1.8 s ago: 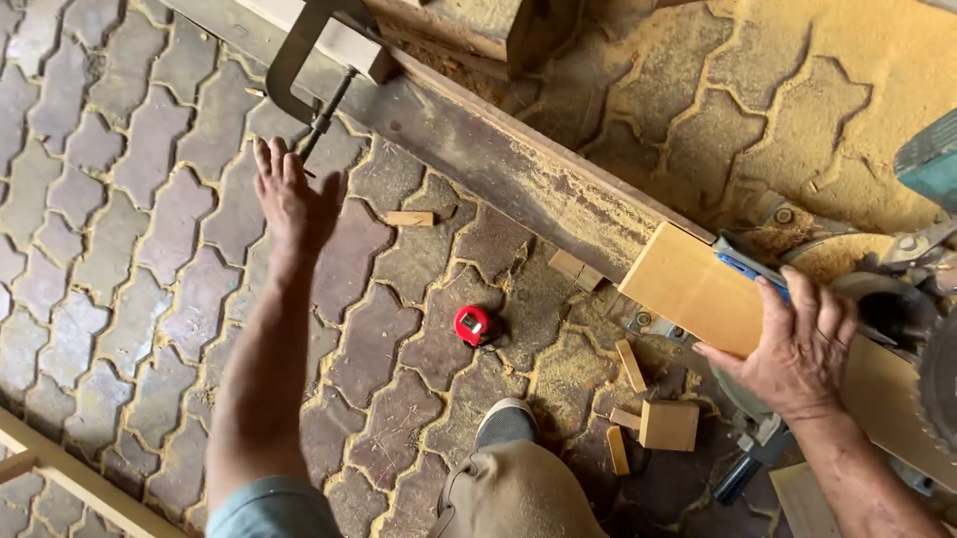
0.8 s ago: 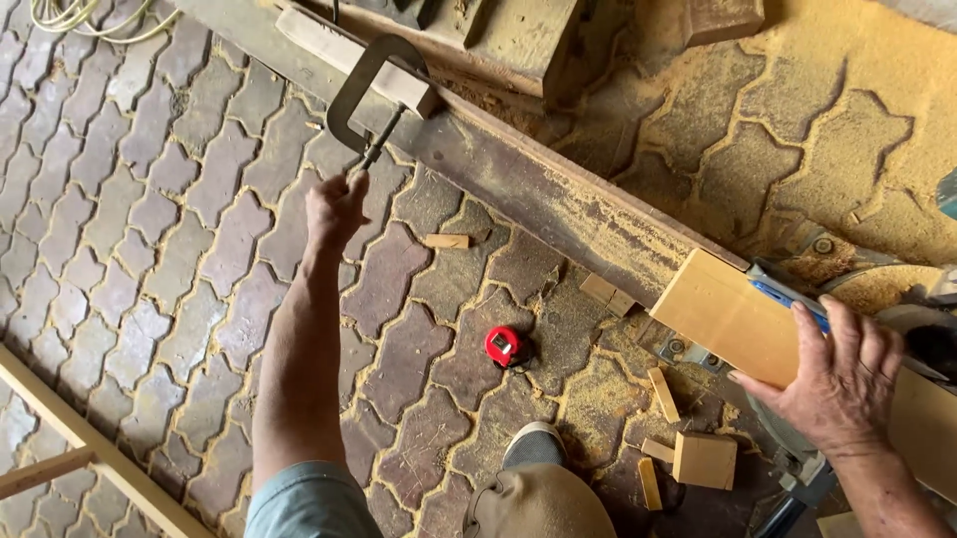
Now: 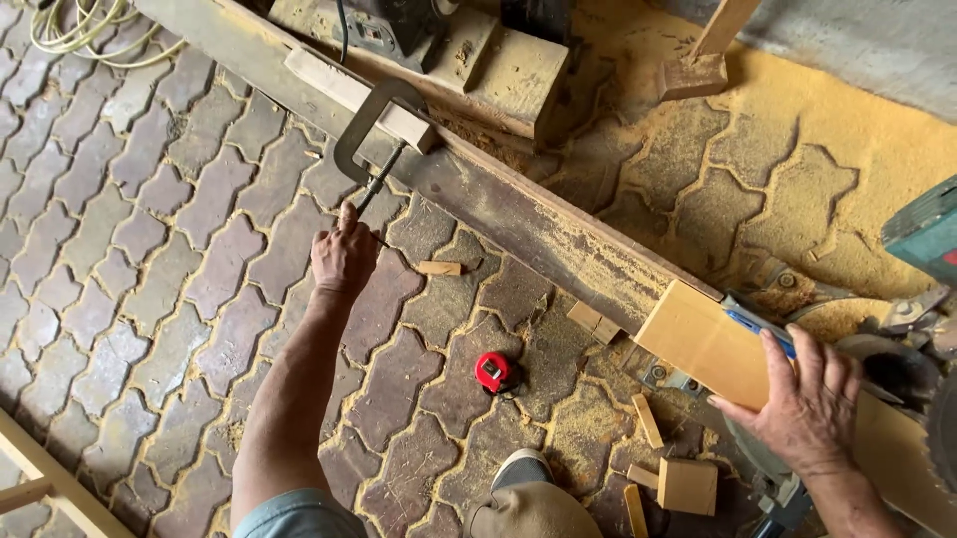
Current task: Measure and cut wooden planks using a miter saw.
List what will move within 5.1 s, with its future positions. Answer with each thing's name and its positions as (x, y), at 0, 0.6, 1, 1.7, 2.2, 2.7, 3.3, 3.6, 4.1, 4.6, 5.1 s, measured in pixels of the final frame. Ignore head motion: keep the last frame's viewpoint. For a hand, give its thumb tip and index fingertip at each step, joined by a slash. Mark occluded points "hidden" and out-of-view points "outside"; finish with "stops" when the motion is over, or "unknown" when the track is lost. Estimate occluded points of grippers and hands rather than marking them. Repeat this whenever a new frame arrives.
metal C-clamp: (371, 138) (376, 130) (378, 131) (390, 155) (425, 289) (425, 289) (425, 289) (425, 289) (402, 274) (404, 317) (567, 265)
pale wooden stop block: (356, 97) (356, 97) (356, 97) (356, 97) (356, 97) (458, 148) (593, 218) (584, 216) stops
left hand: (375, 234)/(362, 237) (358, 200)/(349, 209) (386, 209)/(387, 228) (400, 165)/(397, 166) (404, 180)/(403, 177) (487, 198)/(507, 183) (642, 282)/(657, 271) (590, 294)/(577, 267) (375, 280)/(374, 268) (380, 318)/(378, 320) (540, 258)/(540, 276)
right hand: (718, 409)/(774, 330) (720, 407)/(777, 331) (720, 406)/(777, 328) (717, 401)/(777, 326) (715, 399)/(770, 324) (714, 401)/(773, 324) (717, 394)/(774, 311) (701, 387)/(758, 305) (692, 380)/(748, 302) (692, 382)/(730, 318) (695, 379)/(730, 318)

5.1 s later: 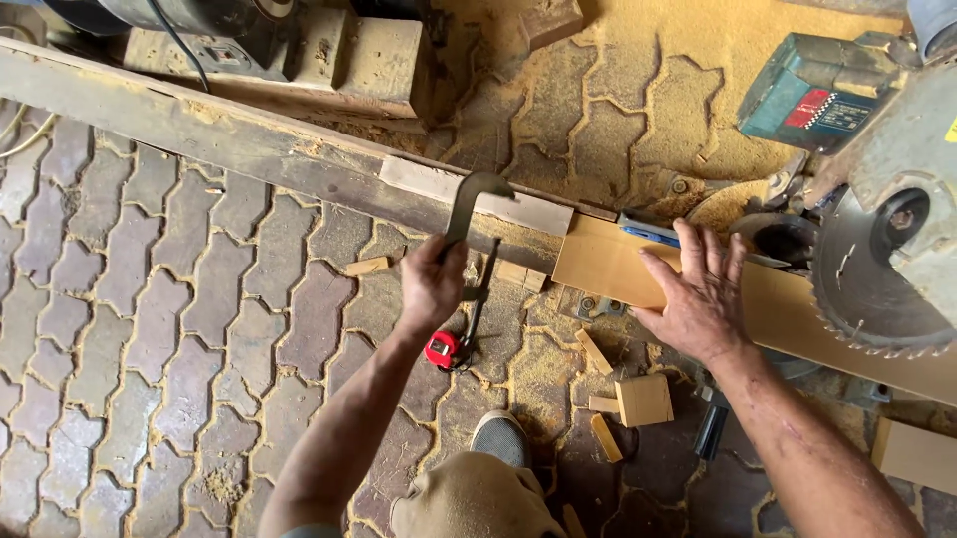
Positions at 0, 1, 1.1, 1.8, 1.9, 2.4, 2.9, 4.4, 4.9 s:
metal C-clamp: (467, 239) (485, 221) (485, 222) (489, 224) (494, 226) (495, 226) (489, 228) (489, 196) (489, 196)
blue pen: (652, 236) (652, 236) (652, 236) (652, 236) (652, 236) (652, 236) (652, 236) (630, 225) (584, 413)
left hand: (461, 244)/(465, 260) (480, 219)/(482, 232) (481, 219)/(483, 232) (485, 223)/(486, 237) (488, 222)/(489, 237) (489, 225)/(488, 240) (484, 228)/(484, 242) (498, 234)/(472, 230) (631, 291)/(611, 241)
right hand: (636, 316)/(646, 252) (634, 320)/(648, 255) (634, 319)/(647, 254) (468, 344)/(498, 311) (442, 333)/(467, 303) (500, 315)/(496, 316) (486, 330)/(490, 324) (640, 253)/(651, 235) (615, 427)/(607, 395)

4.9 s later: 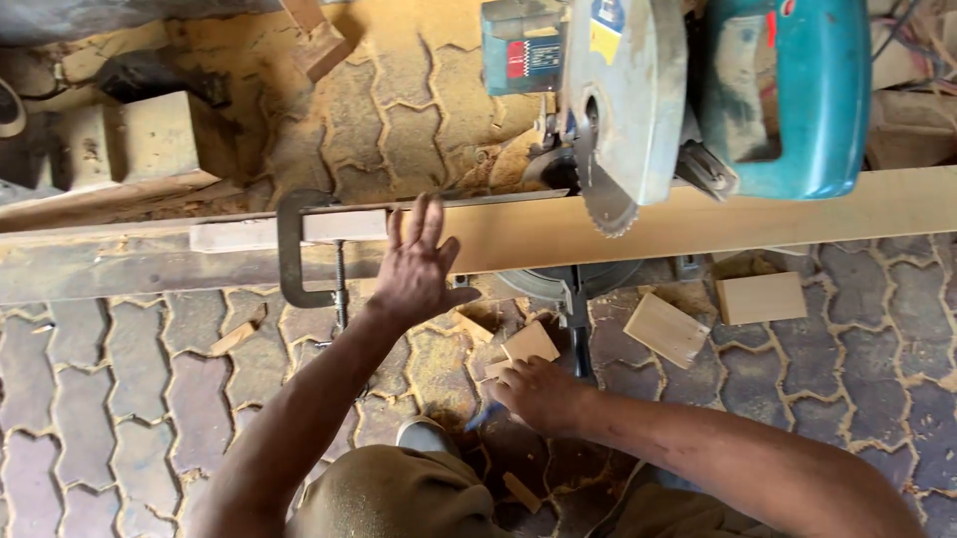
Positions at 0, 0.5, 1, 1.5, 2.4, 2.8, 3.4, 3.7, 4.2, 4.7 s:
blue pen: (484, 415) (524, 460) stops
miter saw head with teal handle: (688, 93) (688, 93) (667, 159) (654, 210) (632, 203) (637, 206) (638, 220) (636, 191) (663, 66) (665, 94)
long wooden plank: (688, 221) (688, 221) (688, 221) (688, 221) (688, 221) (688, 221) (688, 221) (688, 221) (688, 221) (722, 209)
short cut wooden board: hidden hidden hidden hidden hidden hidden (464, 244) (464, 244) (463, 224) (462, 285)
left hand: (478, 288)/(446, 248) (488, 291)/(468, 245) (482, 299)/(463, 254) (478, 300)/(461, 255) (439, 268)/(442, 224) (471, 283)/(446, 246) (475, 288)/(454, 246) (470, 287)/(450, 242) (437, 269)/(435, 232) (398, 327)/(410, 291)
right hand: (515, 416)/(498, 390) (757, 234)/(760, 228) (775, 65)/(741, 114) (773, 177)/(757, 129) (721, 260)/(745, 192) (699, 271)/(720, 206) (711, 279)/(717, 217) (724, 219)/(717, 168) (819, 6)/(802, 38) (788, 223)/(777, 238)

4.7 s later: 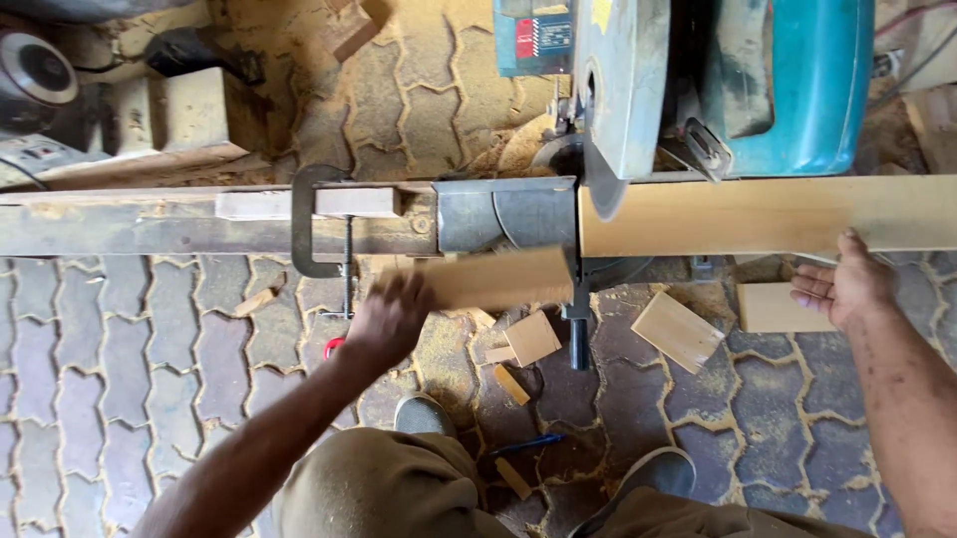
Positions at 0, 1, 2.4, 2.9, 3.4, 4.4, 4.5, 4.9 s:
miter saw head with teal handle: (695, 82) (695, 82) (695, 82) (695, 82) (697, 116) (807, 206) (810, 203) (759, 211)
long wooden plank: (770, 215) (661, 218) (657, 244) (678, 242) (658, 254) outside stops
short cut wooden board: (476, 281) (220, 421) (273, 416) stops
left hand: (412, 317)/(425, 283) (275, 407)/(259, 402) (424, 261)/(440, 279) (424, 260)/(440, 285) (439, 258)/(450, 291) (435, 264)/(435, 262) (447, 291)/(428, 248) (423, 242)/(437, 263)
right hand: (844, 236)/(831, 251) (716, 248)/(711, 255) (849, 253)/(817, 257) (837, 252)/(806, 262) (865, 72)/(846, 80) (784, 261)/(803, 192) (782, 261)/(802, 191) (766, 280)/(783, 213)

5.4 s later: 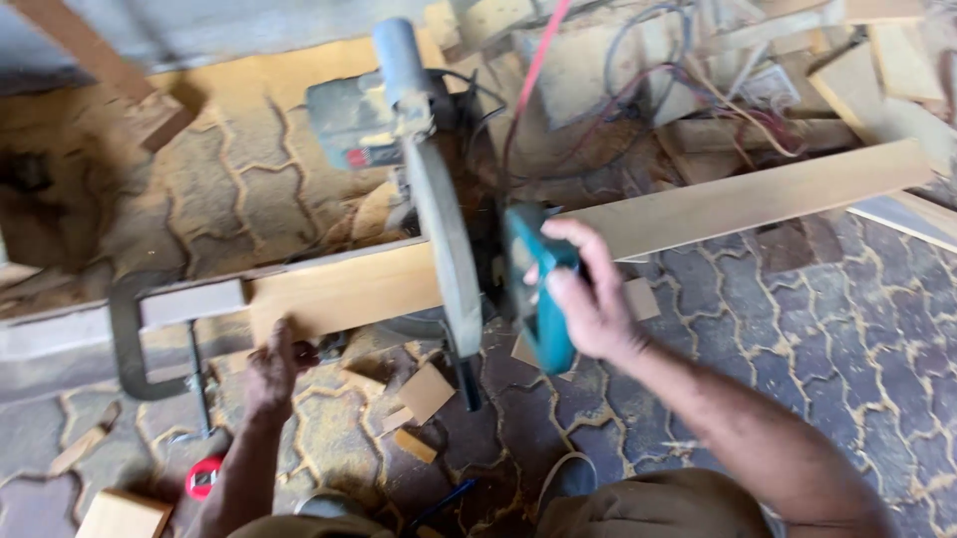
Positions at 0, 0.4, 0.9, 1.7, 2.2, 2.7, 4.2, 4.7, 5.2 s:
miter saw head with teal handle: (478, 247) (493, 155) (519, 138) (519, 138) (519, 138) (519, 138) (519, 138) (516, 147) (513, 212)
long wooden plank: (718, 206) (718, 206) (718, 206) (622, 225) (625, 243) (615, 256) (622, 252) (639, 260) (638, 256)
short cut wooden board: (347, 291) (363, 297) (358, 334) outside outside stops
left hand: (282, 322)/(308, 343) (289, 350)/(268, 344) (318, 378)/(326, 378) outside (365, 442)/(357, 458) (374, 334)/(395, 342) (303, 339)/(325, 349) (294, 351)/(318, 363) (303, 349)/(328, 364)
right hand: (559, 273)/(552, 227) (555, 63)/(543, 50) unknown

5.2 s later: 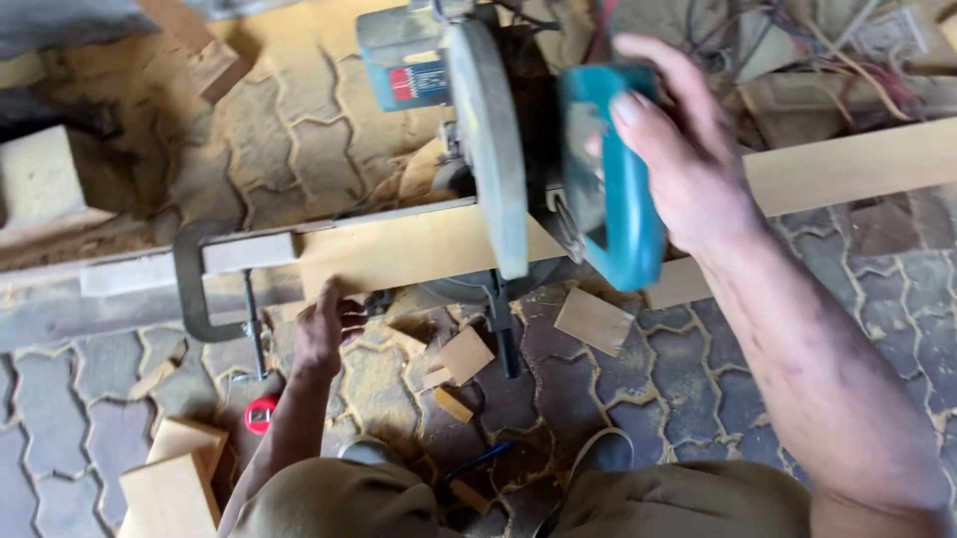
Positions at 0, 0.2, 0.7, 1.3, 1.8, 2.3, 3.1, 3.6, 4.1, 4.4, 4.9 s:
miter saw head with teal handle: (538, 149) (530, 178) (543, 191) (542, 198) (559, 208) (527, 73) (537, 97) stops
long wooden plank: (673, 206) (684, 176) stops
short cut wooden board: hidden hidden hidden (401, 246) (411, 249) (368, 272) (149, 491) (238, 429) stops
red tape measure: (262, 415) (262, 415) (262, 415) (262, 415) (262, 415) (262, 415) (262, 415) (250, 416) (411, 432) (497, 412) (504, 430)
left hand: (329, 282)/(353, 299) (325, 283)/(348, 302) (336, 286)/(358, 301) (327, 285)/(357, 301) (339, 274)/(365, 281) (303, 306)/(325, 301) outside (284, 418)/(286, 403) (416, 407)/(417, 416) (500, 416)/(493, 408) (507, 443)/(490, 429)
right hand: (623, 110)/(624, 46) (619, 184)/(622, 123) (642, 233)/(651, 173) (640, 259)/(656, 200) (647, 261)/(656, 211) outside (574, 275)/(587, 269) (589, 322)/(599, 314) (509, 374)/(504, 363) (492, 392)/(491, 387) (502, 417)/(508, 402)

